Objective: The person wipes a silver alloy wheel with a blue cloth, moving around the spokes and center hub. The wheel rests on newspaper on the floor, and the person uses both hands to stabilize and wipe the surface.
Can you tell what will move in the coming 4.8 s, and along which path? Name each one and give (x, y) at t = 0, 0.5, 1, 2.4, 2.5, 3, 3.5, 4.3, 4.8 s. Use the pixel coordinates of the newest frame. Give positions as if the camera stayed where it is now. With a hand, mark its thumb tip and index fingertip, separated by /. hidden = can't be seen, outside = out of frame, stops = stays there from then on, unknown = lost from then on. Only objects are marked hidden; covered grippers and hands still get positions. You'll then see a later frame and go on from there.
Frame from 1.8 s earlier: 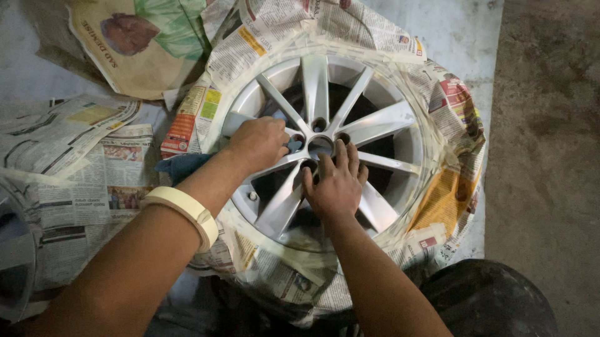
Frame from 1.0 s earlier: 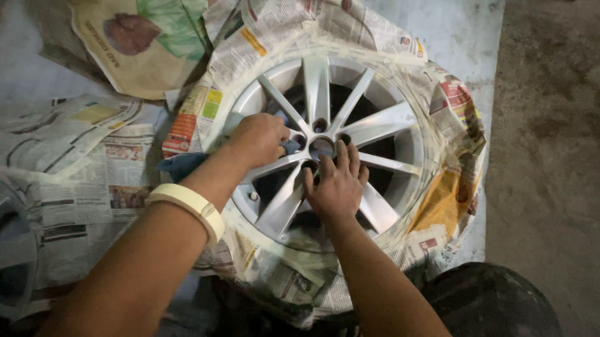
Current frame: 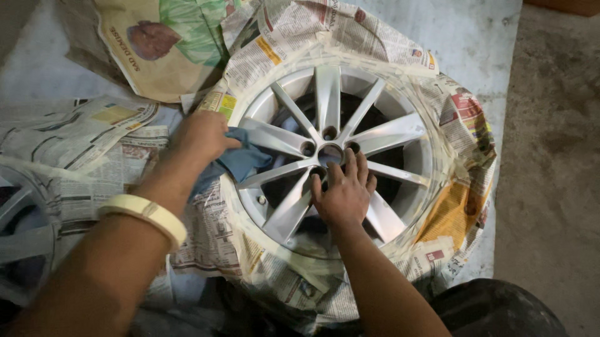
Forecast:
blue cloth: (239, 161) (248, 167) (254, 165) (233, 149) (233, 148) (220, 148) (243, 137) (261, 109) (235, 107)
left hand: (240, 148)/(223, 130) (248, 145)/(240, 128) (257, 153)/(238, 124) (294, 144)/(298, 127) (301, 146)/(306, 134) (285, 126)/(279, 126) (248, 119)/(260, 117) (260, 114)/(264, 119) (229, 116)/(236, 115)
right hand: (315, 178)/(331, 160) (315, 178)/(329, 165) (316, 179)/(331, 165) (317, 178)/(331, 165) (317, 177)/(331, 165) (318, 178)/(331, 164) (317, 174)/(330, 157) (313, 171)/(332, 141) (315, 173)/(335, 143)

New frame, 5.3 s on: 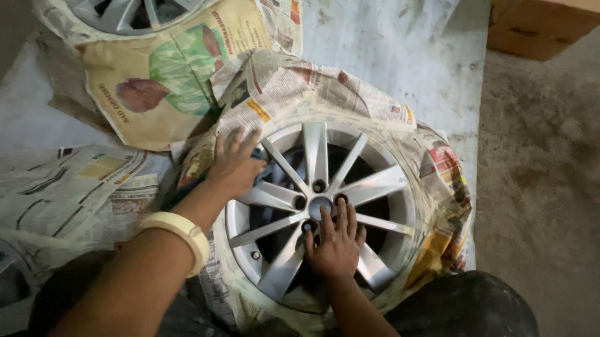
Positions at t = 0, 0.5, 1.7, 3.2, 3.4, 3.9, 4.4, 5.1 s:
blue cloth: (260, 166) (208, 182) (243, 172) (257, 121) (267, 122) (266, 112) (258, 119) (263, 115)
left hand: (257, 175)/(265, 164) (269, 159)/(264, 131) (291, 151)/(272, 139) (279, 150)/(284, 150) (292, 163)/(285, 163) (263, 143)/(261, 142) (285, 156)/(284, 153) (286, 148)/(281, 149)

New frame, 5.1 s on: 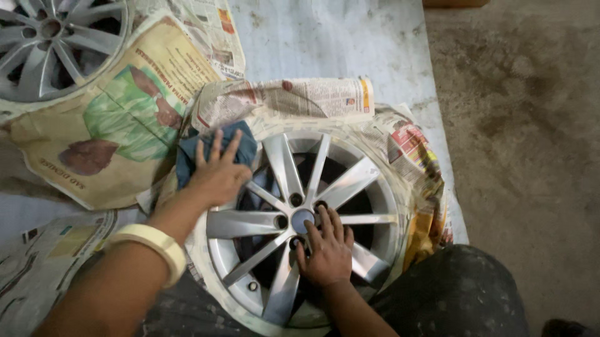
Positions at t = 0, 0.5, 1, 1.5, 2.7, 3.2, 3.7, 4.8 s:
blue cloth: (217, 148) (220, 149) (226, 147) (233, 172) (352, 242) (364, 221) stops
left hand: (250, 174)/(246, 175) (248, 174)/(246, 175) (233, 176)/(235, 168) (279, 211)/(284, 209) (277, 202)/(269, 186) (287, 207)/(273, 181) (290, 221)/(280, 194) (291, 221)/(282, 195)
right hand: (299, 244)/(307, 221) (299, 244)/(308, 221) (299, 245)/(308, 222) (299, 245)/(307, 224) (383, 236)/(370, 233) (399, 203)/(389, 197) (391, 197)/(384, 191) (388, 196)/(378, 194)

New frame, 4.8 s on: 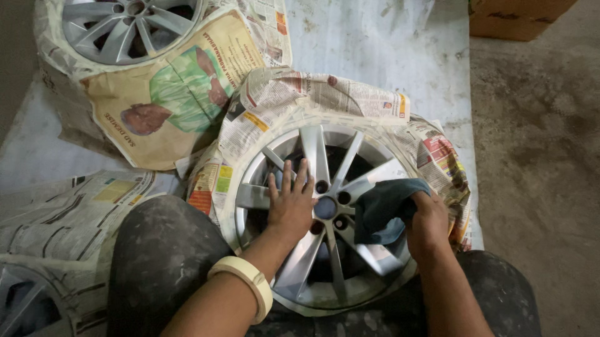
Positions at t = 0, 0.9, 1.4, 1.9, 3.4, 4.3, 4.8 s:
blue cloth: (384, 209) (322, 180) (305, 160) (315, 168) (296, 154) (310, 166) (307, 174)
left hand: (316, 201)/(311, 177) (248, 161)/(225, 141) (245, 159)/(227, 141) (246, 160)/(227, 140) (242, 161)/(227, 140) stops
right hand: (413, 189)/(403, 187) (285, 173)/(286, 170) (266, 151)/(290, 131) (275, 155)/(282, 161) (254, 164)/(259, 142) (297, 181)/(305, 158) (297, 192)/(306, 170)

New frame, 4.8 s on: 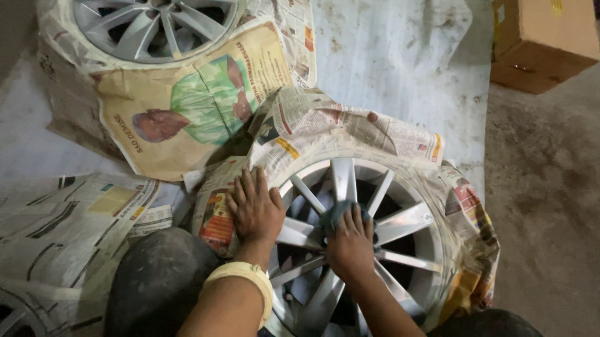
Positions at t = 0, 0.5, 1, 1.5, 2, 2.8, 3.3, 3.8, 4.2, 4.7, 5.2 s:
blue cloth: (343, 214) (349, 203) (352, 199) (353, 196) (352, 194) (349, 190) (352, 189) (359, 195) (358, 197) (359, 196) (357, 200)
right hand: (331, 232)/(342, 209) (328, 217)/(347, 192) (334, 220)/(345, 190) (337, 220)/(346, 189) (337, 206)/(344, 180) (331, 217)/(346, 187) (323, 203)/(337, 179) (329, 207)/(337, 184) (329, 210)/(337, 185) (328, 208)/(336, 184) (327, 215)/(339, 188)

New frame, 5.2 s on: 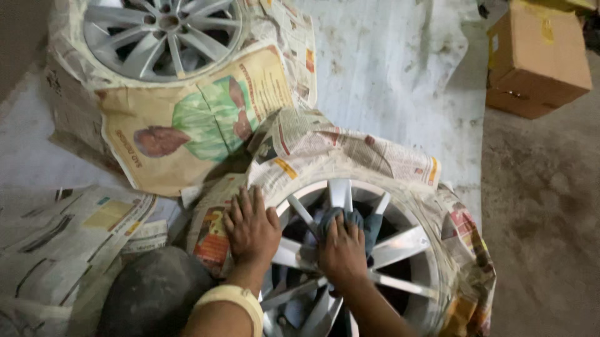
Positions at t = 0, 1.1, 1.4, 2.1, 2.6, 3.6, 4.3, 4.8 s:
blue cloth: (352, 223) (356, 225) (355, 220) (355, 209) (356, 208) (362, 228) (361, 232) (362, 253)
right hand: (323, 237)/(335, 210) (336, 237)/(340, 225) (340, 230)/(341, 222) (338, 215)/(340, 212) (339, 210)/(340, 208) (328, 256)/(333, 238) (324, 262)/(333, 243) (351, 281)/(346, 264)

